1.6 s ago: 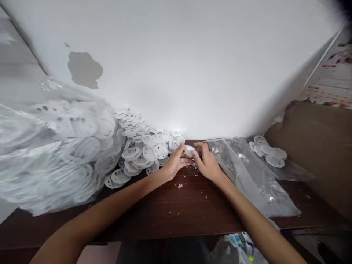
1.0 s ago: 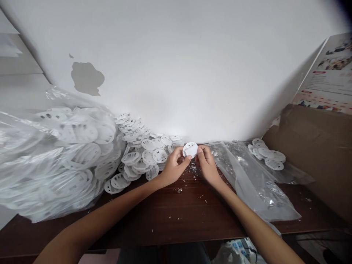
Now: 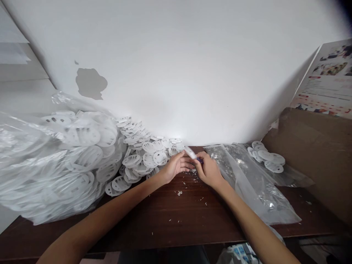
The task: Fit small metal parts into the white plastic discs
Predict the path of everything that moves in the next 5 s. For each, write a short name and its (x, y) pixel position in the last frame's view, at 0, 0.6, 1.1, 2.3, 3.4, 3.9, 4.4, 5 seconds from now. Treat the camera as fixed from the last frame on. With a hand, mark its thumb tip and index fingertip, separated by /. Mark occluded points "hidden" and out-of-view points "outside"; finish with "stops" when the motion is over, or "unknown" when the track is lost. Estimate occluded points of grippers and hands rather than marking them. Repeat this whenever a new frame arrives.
white plastic disc: (190, 153) (185, 161) (187, 163) (186, 164) (184, 164) (184, 164) (184, 163) (192, 162)
small purple-handled screwdriver: (200, 160) (197, 158) (198, 158) (196, 160) (195, 161) (194, 161) (195, 161) (203, 154)
left hand: (184, 150)/(192, 156) (186, 152)/(187, 155) (184, 153)/(184, 157) (184, 155)/(184, 159) (184, 155)/(183, 158) (183, 154)/(182, 158) (178, 152)/(188, 156) (189, 157)/(192, 152)
right hand: (194, 160)/(194, 157) (190, 159)/(192, 155) (190, 160)/(189, 158) (187, 161)/(190, 159) (187, 162)/(189, 160) (186, 163)/(189, 160) (187, 161)/(188, 158) (198, 151)/(200, 153)

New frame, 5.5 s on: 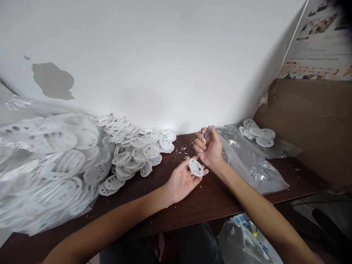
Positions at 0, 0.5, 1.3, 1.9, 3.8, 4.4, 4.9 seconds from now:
white plastic disc: (196, 168) (191, 172) (191, 171) (189, 171) hidden (188, 173) (187, 173)
small purple-handled screwdriver: (207, 133) (201, 141) (195, 146) (202, 148) (201, 148) (200, 150) (200, 152)
left hand: (190, 158)/(198, 157) (186, 162)/(195, 166) (187, 163)/(193, 167) (183, 162)/(190, 166) unknown
right hand: (214, 123)/(205, 134) (205, 130)/(201, 148) (196, 136)/(196, 154) (204, 138)/(201, 154) (204, 140)/(200, 156) (202, 141)/(199, 158) (202, 143)/(198, 159)

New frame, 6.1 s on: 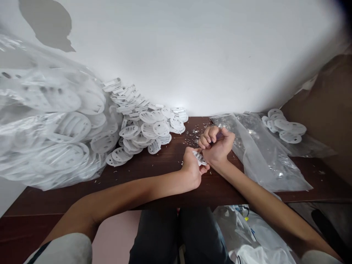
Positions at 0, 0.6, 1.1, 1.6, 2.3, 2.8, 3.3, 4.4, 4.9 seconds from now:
white plastic disc: (199, 158) (197, 144) (194, 122) (191, 116) (185, 128) (184, 129) (183, 126) hidden hidden
small purple-handled screwdriver: (219, 135) (234, 125) (208, 130) (204, 131) (201, 131) (196, 135) hidden (268, 128) (304, 127)
left hand: (196, 148)/(200, 151) (194, 133)/(202, 138) (202, 130)/(201, 110) (196, 120)/(195, 113) (193, 130)/(190, 126) (189, 131)/(189, 128) (191, 128)/(188, 124) (143, 105)/(143, 99) unknown
right hand: (225, 125)/(217, 142) (253, 107)/(232, 125) (206, 120)/(204, 127) unknown

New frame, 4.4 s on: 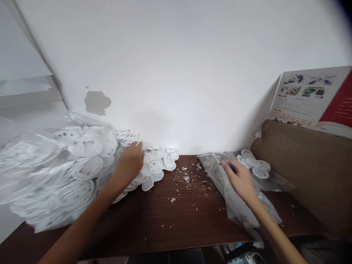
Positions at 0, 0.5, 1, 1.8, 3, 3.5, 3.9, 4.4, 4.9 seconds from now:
white plastic disc: hidden (261, 163) (249, 157) (182, 164) (182, 166) (183, 167) (177, 163) (184, 167) (185, 168)
small purple-handled screwdriver: (232, 167) (268, 165) (244, 164) (208, 162) (203, 165) (202, 163) (204, 165) (201, 166) (202, 163)
right hand: (221, 162)/(219, 165) (262, 163)/(265, 163) (244, 160)/(254, 155) (203, 161)/(200, 157) (200, 165)/(199, 164) (198, 164)/(198, 163) (201, 166)/(200, 166) (197, 168)/(199, 169) (195, 164)/(197, 163)

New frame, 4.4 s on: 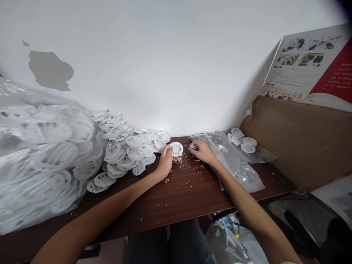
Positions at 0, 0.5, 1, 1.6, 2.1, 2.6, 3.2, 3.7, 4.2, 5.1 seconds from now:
small purple-handled screwdriver: (194, 147) (195, 144) (193, 150) (192, 145) (190, 147) (190, 146) (191, 147) (189, 146) (190, 153) (189, 156)
left hand: (173, 146)/(177, 147) (175, 145)/(178, 148) (178, 149)/(177, 145) (186, 156)/(181, 147) (187, 157)/(182, 148) (187, 157)/(183, 148) (188, 157)/(184, 148) (188, 157)/(186, 147) (177, 147)/(181, 149) (180, 153)/(179, 151)
right hand: (190, 149)/(191, 150) (188, 146)/(189, 144) (188, 142)/(186, 144) (186, 144)/(185, 145) (184, 147)/(183, 147) (184, 147)/(184, 147) (184, 147)/(185, 147) (185, 146)/(186, 148) (184, 150)/(185, 149) (182, 153)/(182, 152)

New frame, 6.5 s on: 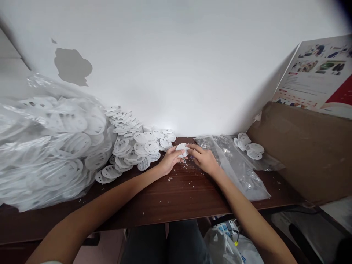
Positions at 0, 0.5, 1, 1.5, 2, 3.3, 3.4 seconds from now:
left hand: (185, 151)/(186, 148) (185, 151)/(184, 146) (187, 153)/(183, 146) (185, 154)/(181, 146) (182, 152)/(177, 144) stops
right hand: (195, 155)/(187, 153) (193, 151)/(192, 149) (189, 153)/(189, 153) (187, 153)/(189, 157) (187, 153)/(185, 154) (187, 153)/(186, 154) (191, 149)/(190, 150)

